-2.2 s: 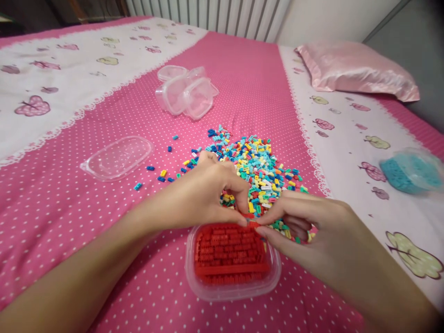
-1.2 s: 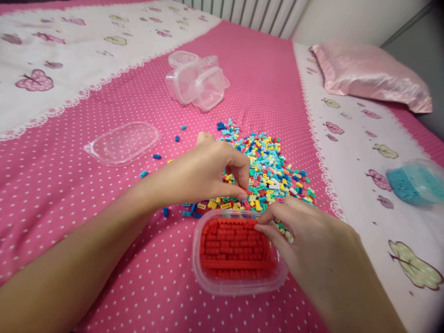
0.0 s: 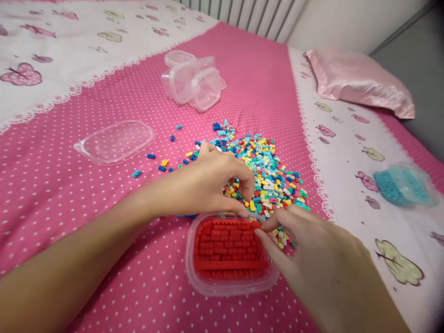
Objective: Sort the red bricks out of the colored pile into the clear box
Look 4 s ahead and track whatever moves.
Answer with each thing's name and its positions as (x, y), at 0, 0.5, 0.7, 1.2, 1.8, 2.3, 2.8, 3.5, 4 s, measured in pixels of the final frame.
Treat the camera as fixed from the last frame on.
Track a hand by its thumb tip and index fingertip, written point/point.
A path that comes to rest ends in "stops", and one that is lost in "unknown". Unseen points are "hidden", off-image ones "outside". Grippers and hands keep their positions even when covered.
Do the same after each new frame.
left hand: (253, 214)/(246, 206) (252, 216)/(244, 210) (253, 217)/(245, 210) (249, 216)/(244, 211) (244, 204)/(238, 200) (246, 186)/(237, 189) stops
right hand: (268, 230)/(272, 238) (269, 225)/(267, 231) (266, 226)/(268, 231) (265, 224)/(268, 229) (267, 225)/(268, 227) (319, 186)/(301, 182) (293, 203)/(294, 201) (266, 207)/(257, 207) (275, 205)/(265, 207)

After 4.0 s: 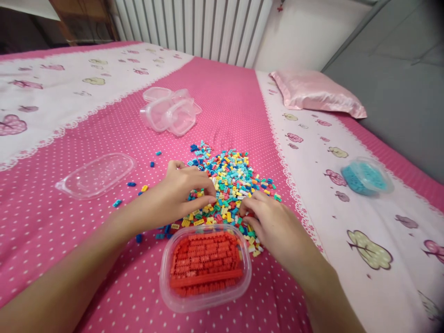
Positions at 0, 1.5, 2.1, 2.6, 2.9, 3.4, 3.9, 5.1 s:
left hand: (217, 200)/(212, 204) (225, 215)/(222, 214) (224, 208)/(218, 211) (226, 210)/(217, 213) (226, 210)/(219, 213) (229, 209)/(225, 213) (227, 209)/(219, 218) (228, 206)/(218, 213)
right hand: (253, 215)/(244, 218) (230, 204)/(228, 213) (234, 207)/(230, 199) (237, 201)/(225, 198) (232, 204)/(234, 201) (230, 207)/(239, 208) (232, 208)/(237, 214) (232, 205)/(226, 206)

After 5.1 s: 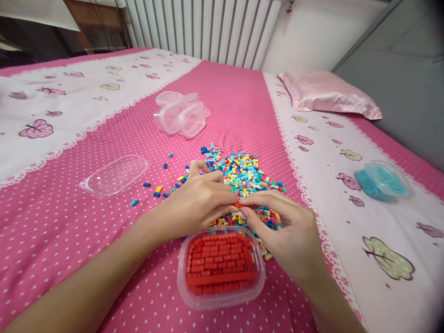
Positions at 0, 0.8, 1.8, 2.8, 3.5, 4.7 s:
left hand: (243, 207)/(231, 213) (239, 207)/(234, 205) (239, 211)/(235, 214) (241, 215)/(237, 213) (233, 206)/(236, 210) (217, 191)/(228, 192)
right hand: (246, 206)/(240, 207) (246, 205)/(243, 205) (245, 209)/(243, 212) (245, 213)/(242, 214) (248, 204)/(252, 206) (246, 214)/(238, 214)

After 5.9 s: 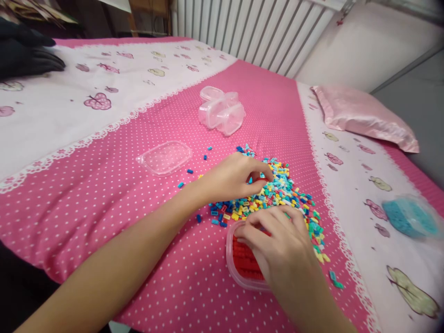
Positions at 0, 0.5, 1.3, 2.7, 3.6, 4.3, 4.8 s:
left hand: (261, 183)/(272, 183) (260, 184)/(271, 184) (261, 183)/(271, 184) (259, 182)/(269, 183) (259, 182)/(269, 183) (260, 180)/(272, 181) (262, 183)/(263, 188)
right hand: (248, 223)/(240, 237) (247, 223)/(238, 234) (247, 224)/(240, 238) (250, 220)/(243, 242) (253, 222)/(244, 241) (246, 223)/(240, 241) (345, 185)/(334, 184)

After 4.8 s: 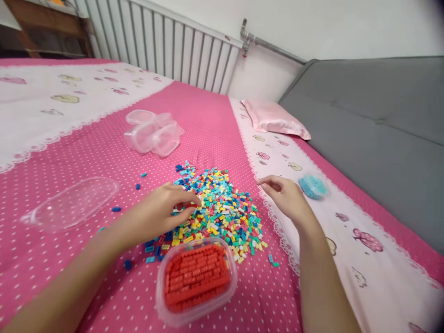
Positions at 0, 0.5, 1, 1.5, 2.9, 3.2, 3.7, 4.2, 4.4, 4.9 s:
small red brick: hidden hidden hidden hidden hidden (245, 213) (232, 232) (172, 287) (172, 290) (172, 294)
left hand: (194, 206)/(200, 209) (200, 209)/(205, 208) (201, 208)/(205, 210) (202, 208)/(205, 210) (203, 210)/(207, 213) (203, 212)/(208, 214) (196, 207)/(201, 208) (193, 210)/(202, 208) stops
right hand: (263, 185)/(258, 186) (257, 200)/(252, 198) (255, 198)/(247, 195) (243, 209)/(241, 205) (259, 218)/(250, 217) (252, 218)/(245, 218) (235, 227)/(233, 234) (185, 277)/(174, 296) (184, 281)/(173, 299) (186, 279)/(176, 302)

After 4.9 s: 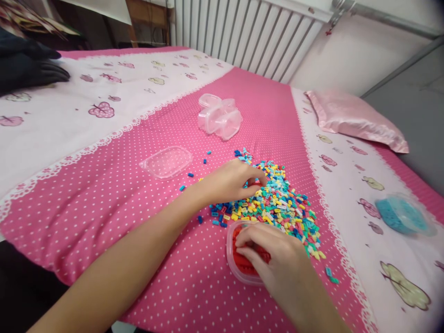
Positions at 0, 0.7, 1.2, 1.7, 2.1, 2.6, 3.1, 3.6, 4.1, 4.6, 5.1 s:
right hand: (248, 242)/(241, 255) (244, 243)/(239, 251) (245, 244)/(239, 249) (243, 245)/(237, 251) (248, 244)/(239, 251) (242, 244)/(238, 253) (250, 244)/(243, 240) (278, 228)/(264, 229) (264, 230)/(254, 228) (246, 229)/(238, 232) (260, 239)/(244, 237)

